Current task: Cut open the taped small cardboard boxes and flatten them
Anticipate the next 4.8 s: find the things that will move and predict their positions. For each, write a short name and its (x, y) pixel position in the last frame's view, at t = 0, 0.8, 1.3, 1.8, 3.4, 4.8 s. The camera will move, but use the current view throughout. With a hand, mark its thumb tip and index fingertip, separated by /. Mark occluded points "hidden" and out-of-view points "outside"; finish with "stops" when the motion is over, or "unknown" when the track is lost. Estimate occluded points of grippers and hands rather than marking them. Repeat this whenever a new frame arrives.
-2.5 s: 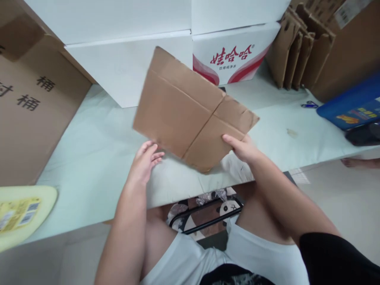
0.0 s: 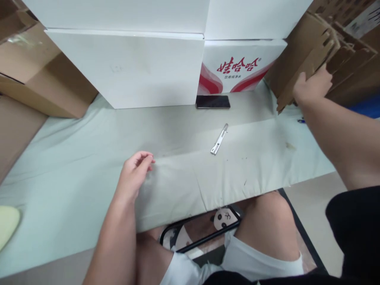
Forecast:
flattened brown cardboard box: (303, 58) (288, 62) stops
bunch of flattened cardboard boxes: (349, 60) (349, 60) (319, 68) (311, 68) (321, 120) (321, 120)
left hand: (152, 156)/(152, 159) (162, 159)/(159, 165) (160, 158)/(158, 166) (158, 158)/(156, 167) (161, 158)/(159, 165) (167, 158)/(165, 157)
right hand: (303, 77)/(312, 69) (300, 97)/(336, 77) (282, 93)/(304, 76) (273, 87)/(301, 70) (257, 116)/(269, 106) (252, 159)/(251, 147)

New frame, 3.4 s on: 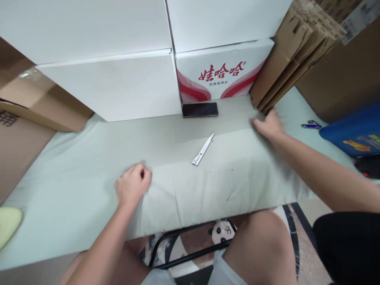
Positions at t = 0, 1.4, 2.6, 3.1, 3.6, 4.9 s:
left hand: (144, 169)/(143, 176) (149, 169)/(151, 168) outside unknown
right hand: (252, 122)/(266, 111) (241, 171)/(242, 158) unknown

